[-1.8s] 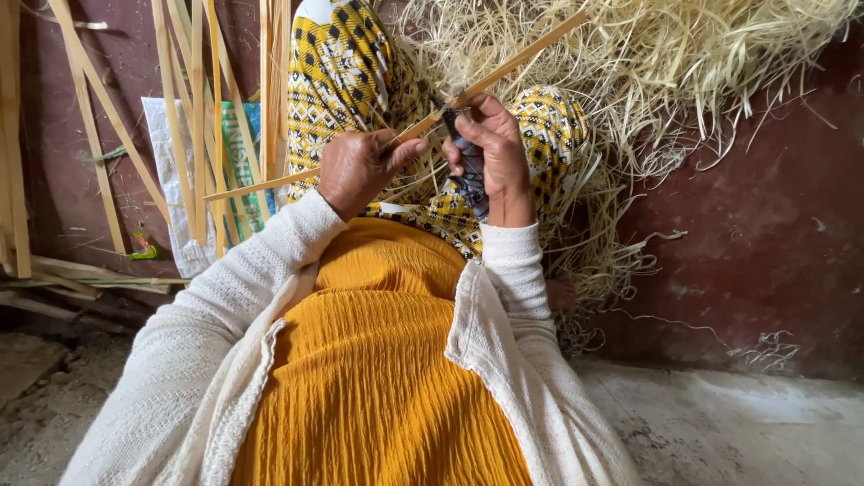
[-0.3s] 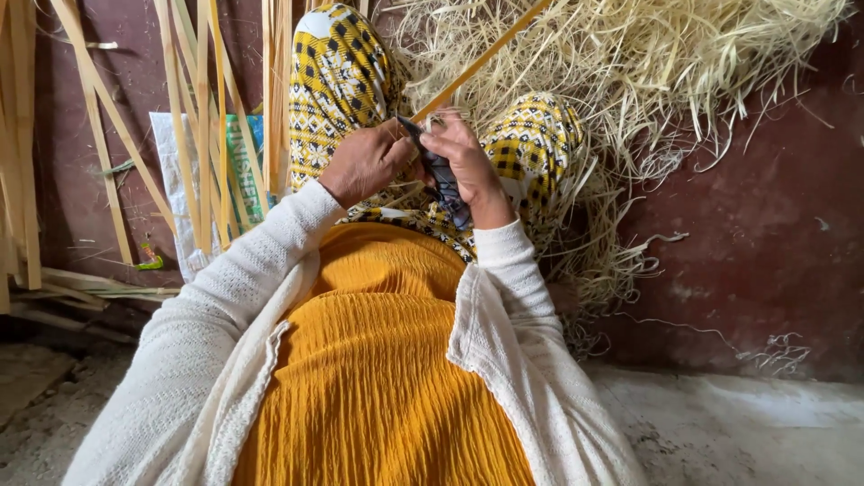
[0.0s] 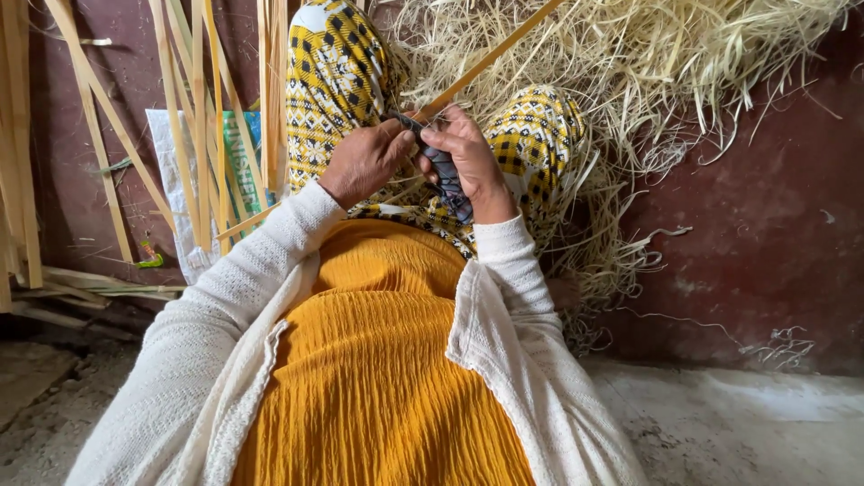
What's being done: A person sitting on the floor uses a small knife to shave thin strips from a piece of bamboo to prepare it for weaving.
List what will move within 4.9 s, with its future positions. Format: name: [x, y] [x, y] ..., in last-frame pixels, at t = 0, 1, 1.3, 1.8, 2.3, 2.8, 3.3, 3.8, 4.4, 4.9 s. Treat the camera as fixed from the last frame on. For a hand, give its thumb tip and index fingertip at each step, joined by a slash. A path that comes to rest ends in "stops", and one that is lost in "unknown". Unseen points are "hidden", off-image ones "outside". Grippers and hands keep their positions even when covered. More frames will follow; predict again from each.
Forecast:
thin bamboo strip: [400, 132] [373, 156] [383, 134] [387, 128] [392, 123] [379, 151] [359, 148] [379, 117] [374, 160] [361, 139]
small knife with dark cloth-wrapped handle: [437, 162] [543, 121] [479, 142] [442, 157] [444, 152] [485, 125] [496, 126] [434, 148] [486, 122] [540, 117]
left hand: [406, 132]/[407, 141] [372, 159]/[378, 180] [393, 129]/[392, 141] [413, 128]/[411, 135] [403, 124]/[408, 139] [389, 152]/[395, 166] [372, 139]/[381, 152] [393, 115]/[398, 119] [387, 159]/[393, 162] [367, 149]/[376, 137]
right hand: [425, 132]/[428, 118] [564, 73]/[566, 47] [474, 102]/[471, 62] [427, 127]/[428, 100] [429, 120]/[433, 107] [482, 91]/[485, 72] [491, 80]/[495, 73] [419, 117]/[425, 100] [482, 81]/[483, 62] [557, 72]/[553, 54]

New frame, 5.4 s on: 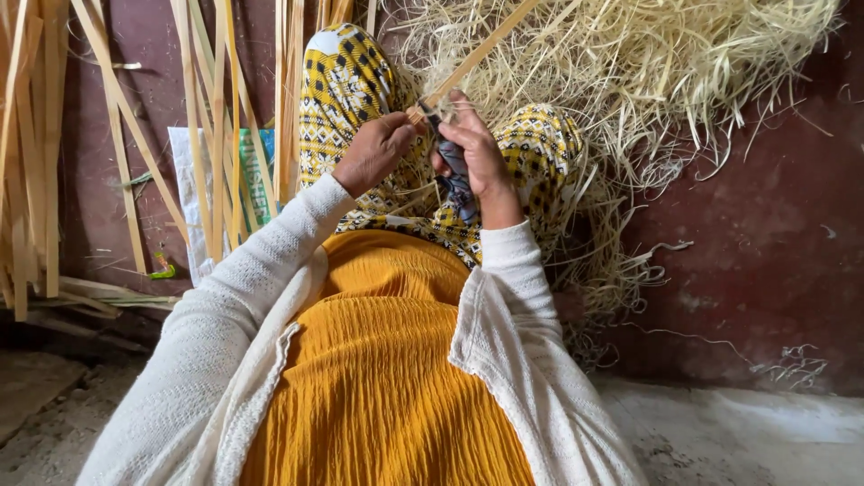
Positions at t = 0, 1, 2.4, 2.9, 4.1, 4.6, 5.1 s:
thin bamboo strip: [408, 124] [403, 130] [410, 130] [409, 134] [372, 184] [372, 169] [419, 144]
small knife with dark cloth-wrapped handle: [450, 155] [444, 159] [448, 160] [449, 163] [488, 142] [535, 124] [456, 171]
left hand: [410, 125]/[427, 131] [422, 128]/[413, 147] [408, 123]/[413, 144] [408, 130]/[409, 156] [384, 175]/[383, 200] [375, 167]/[378, 190] [425, 139]/[423, 160]
right hand: [441, 126]/[445, 90] [433, 125]/[438, 115] [440, 129]/[432, 124] [435, 130]/[431, 113] [481, 109]/[474, 93] [539, 80]/[542, 59] [449, 148]/[438, 113]

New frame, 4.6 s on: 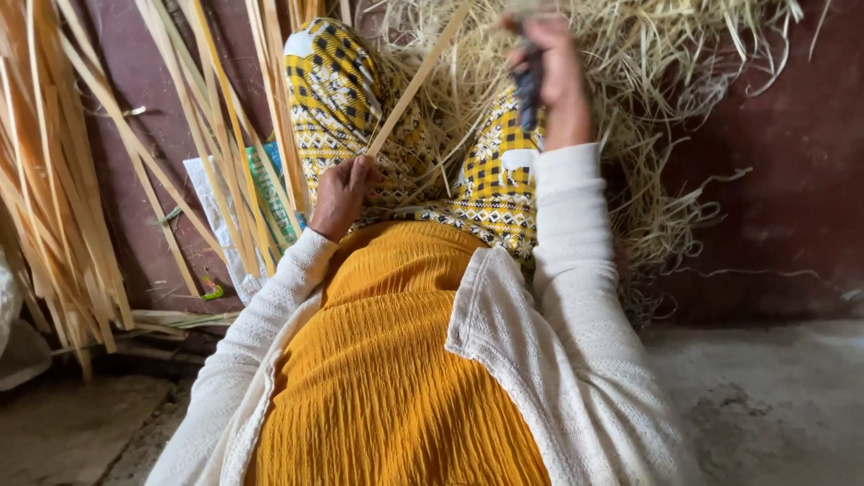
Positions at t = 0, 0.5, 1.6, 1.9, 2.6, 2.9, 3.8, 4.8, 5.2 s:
thin bamboo strip: [365, 161] [406, 125] [385, 174] [381, 171] [389, 133] [396, 141] [393, 145] [389, 160] [388, 163]
small knife with dark cloth-wrapped handle: [529, 73] [451, 144] [498, 93] outside [473, 124] [443, 155] [456, 141] [483, 96] [500, 76]
left hand: [366, 158]/[376, 180] [409, 118]/[415, 140] [393, 155]/[403, 187] [385, 162]/[390, 192] [383, 125]/[398, 147] [388, 127]/[403, 161] [390, 133]/[394, 166] [388, 142]/[393, 173] [387, 145]/[392, 177]
right hand: [523, 22]/outside [436, 122]/[422, 85] [478, 61]/[474, 37] outside [452, 101]/[442, 60] [418, 128]/[417, 107] [433, 119]/[442, 104] [463, 66]/[458, 52] [483, 35]/[473, 20]

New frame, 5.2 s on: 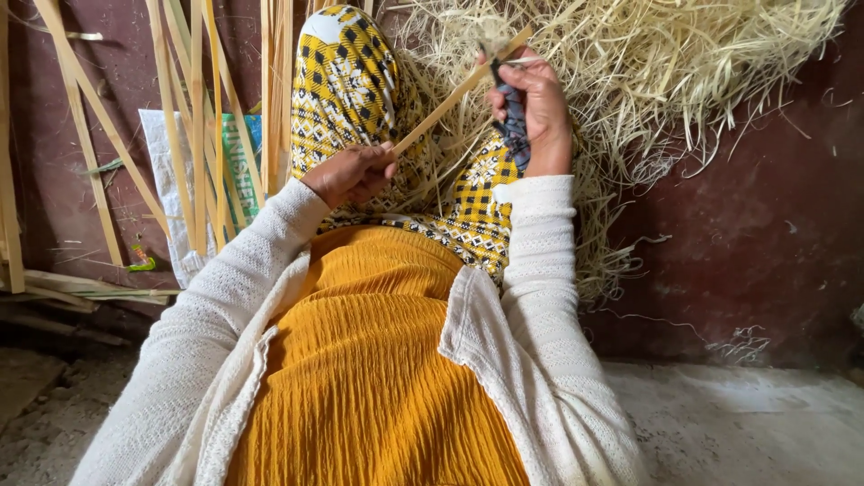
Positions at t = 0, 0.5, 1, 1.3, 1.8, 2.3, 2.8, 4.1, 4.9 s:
thin bamboo strip: [383, 161] [388, 104] outside [295, 80] [402, 107] [408, 109] [410, 107] [414, 110] [408, 139]
small knife with dark cloth-wrapped handle: [510, 108] [586, 90] [531, 120] [554, 121] [472, 123] [473, 124] [444, 146] [452, 143] [516, 119]
left hand: [386, 142]/[385, 176] [383, 97]/[394, 104] outside outside/[427, 8] [414, 101]/[422, 32] [418, 111]/[433, 117] [418, 112]/[435, 118] [424, 115]/[419, 137] [379, 174]/[380, 192]
right hand: [505, 66]/[500, 50] [604, 38]/[615, 5] [545, 73]/[544, 43] [566, 74]/[572, 44] [467, 88]/[465, 65] [472, 83]/[477, 61] [435, 112]/[446, 75] [444, 109]/[447, 82] [515, 82]/[522, 60]

